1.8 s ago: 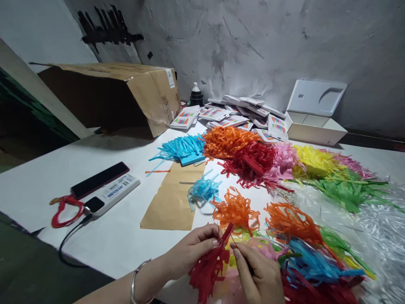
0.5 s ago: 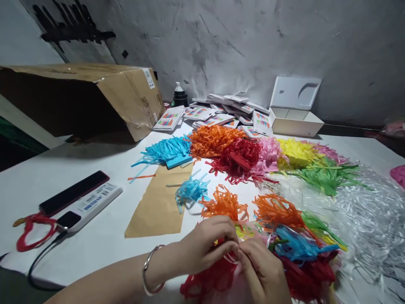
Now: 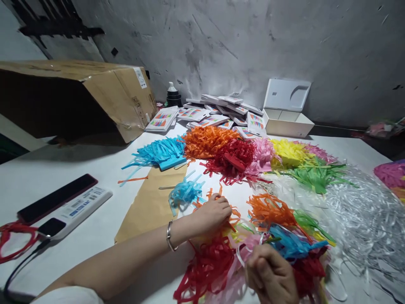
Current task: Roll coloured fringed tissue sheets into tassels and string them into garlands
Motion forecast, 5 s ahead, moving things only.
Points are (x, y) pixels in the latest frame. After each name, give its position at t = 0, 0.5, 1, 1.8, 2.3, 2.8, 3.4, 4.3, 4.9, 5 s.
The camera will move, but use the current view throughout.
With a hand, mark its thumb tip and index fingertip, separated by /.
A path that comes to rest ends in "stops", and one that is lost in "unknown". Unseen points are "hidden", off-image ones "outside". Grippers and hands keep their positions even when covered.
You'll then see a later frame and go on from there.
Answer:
orange tissue tassel: (220, 211) (207, 219) (192, 251) (190, 237) (177, 225) (185, 275) (188, 275) stops
light blue tissue tassel: (185, 194) (185, 194) (185, 194) (181, 193) (191, 207) (208, 255) (209, 248) (208, 234) stops
white ribbon with needle: (248, 248) (240, 239) (233, 230) (231, 224) (228, 227) (227, 224) (226, 234) (222, 235) stops
left hand: (230, 221)/(227, 222) (203, 211)/(209, 211) (205, 235)/(210, 232) (199, 206)/(204, 206) (197, 196)/(197, 202) (215, 229)/(211, 235) (214, 227)/(214, 226) (211, 232)/(212, 230) stops
right hand: (264, 257)/(253, 269) (243, 233)/(237, 240) (235, 246)/(227, 238) (230, 235)/(226, 231) (231, 236)/(226, 232) (230, 235)/(222, 233) (228, 244)/(222, 237) (226, 246)/(219, 239) stops

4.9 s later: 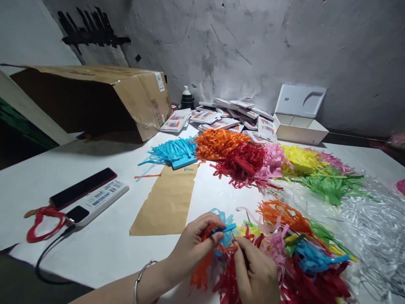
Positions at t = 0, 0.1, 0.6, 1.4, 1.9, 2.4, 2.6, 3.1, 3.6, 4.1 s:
orange tissue tassel: (202, 270) (203, 270) (205, 271) (205, 268) (209, 256) (200, 271) (199, 271) (201, 272) (193, 278) (205, 263)
light blue tissue tassel: (223, 231) (223, 231) (220, 223) (222, 223) (245, 218) stops
white ribbon with needle: (233, 236) (233, 235) hidden hidden hidden (223, 234) (223, 235) (225, 235) hidden hidden
left hand: (223, 233)/(225, 230) (223, 234)/(225, 232) (217, 246)/(232, 245) (228, 234)/(226, 242) (226, 221)/(221, 230) (216, 220)/(219, 234) (217, 221)/(220, 237) (219, 222)/(221, 239) (226, 244)/(222, 257) (212, 204)/(214, 214)
right hand: (238, 248)/(230, 241) (238, 248)/(230, 242) (234, 241)/(231, 226) (231, 247)/(226, 250) (237, 240)/(234, 229) (228, 242)/(220, 241) (228, 243)/(220, 242) (230, 243)/(222, 245) (225, 241)/(224, 240) (238, 239)/(233, 243)

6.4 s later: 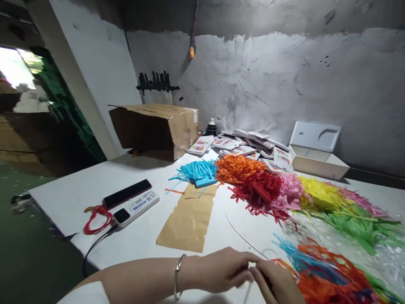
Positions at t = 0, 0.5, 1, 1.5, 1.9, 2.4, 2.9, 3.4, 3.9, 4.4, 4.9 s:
multicoloured tassel garland: (326, 277) outside (349, 287) (277, 222) (260, 239) (258, 271) (259, 258) (249, 250) (254, 261) (250, 289) (257, 287)
white ribbon with needle: (251, 274) (321, 303) (271, 264) (307, 266) (298, 249) (288, 231) (336, 297) (330, 297) (323, 300) (333, 301) (279, 286)
left hand: (249, 280)/(257, 262) (296, 272)/(280, 281) (320, 238)/(301, 241) (246, 191)/(240, 189) (247, 209)/(237, 211) (246, 228)/(240, 231) (266, 237)/(258, 249) (240, 274)/(242, 279) (253, 283)/(263, 297) (258, 289)/(260, 284) (257, 264)/(257, 270)

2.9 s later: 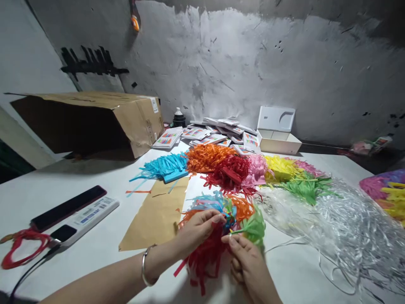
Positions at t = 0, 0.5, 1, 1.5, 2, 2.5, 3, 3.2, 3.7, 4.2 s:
multicoloured tassel garland: (218, 235) (213, 231) (217, 239) (211, 264) (213, 260) (207, 274) (203, 273) (203, 267) (185, 254) (199, 256)
white ribbon with needle: (278, 246) (278, 247) (272, 251) (279, 249) (240, 252) (241, 250) (247, 243) (250, 246) (265, 221) (235, 230)
left hand: (225, 216)/(222, 228) (209, 253)/(211, 258) (214, 258)/(223, 266) (223, 261)/(224, 256) (219, 241)/(219, 246) (240, 262)/(240, 251) (234, 249)/(234, 245) (232, 238)/(226, 242) (207, 206)/(202, 212) (222, 230)/(226, 229)
right hand: (233, 235)/(225, 243) (219, 236)/(218, 251) (220, 261)/(224, 276) (237, 266)/(237, 286) (245, 258)/(241, 275) (244, 253)/(239, 266) (262, 245)/(258, 259) (265, 249)/(261, 262) (312, 231)/(311, 239) (235, 230)/(229, 236)

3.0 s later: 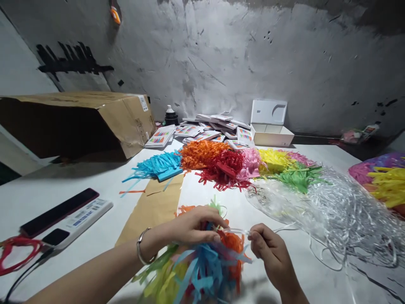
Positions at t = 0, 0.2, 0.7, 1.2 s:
multicoloured tassel garland: (196, 262) (196, 257) (179, 247) (192, 247)
white ribbon with needle: (239, 231) (241, 234) (258, 211) (227, 221)
left hand: (224, 237)/(226, 234) (224, 228)/(219, 232) (199, 200)/(195, 206) (215, 221)/(218, 220)
right hand: (253, 232)/(250, 246) (255, 235)/(253, 248) (302, 217)/(301, 225) (227, 220)/(221, 226)

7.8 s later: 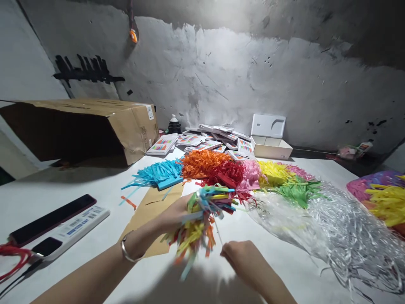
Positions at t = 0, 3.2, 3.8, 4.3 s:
flat white packaging box: hidden (381, 280) outside outside
right hand: (223, 244)/(225, 256) (369, 285)/(368, 273) unknown

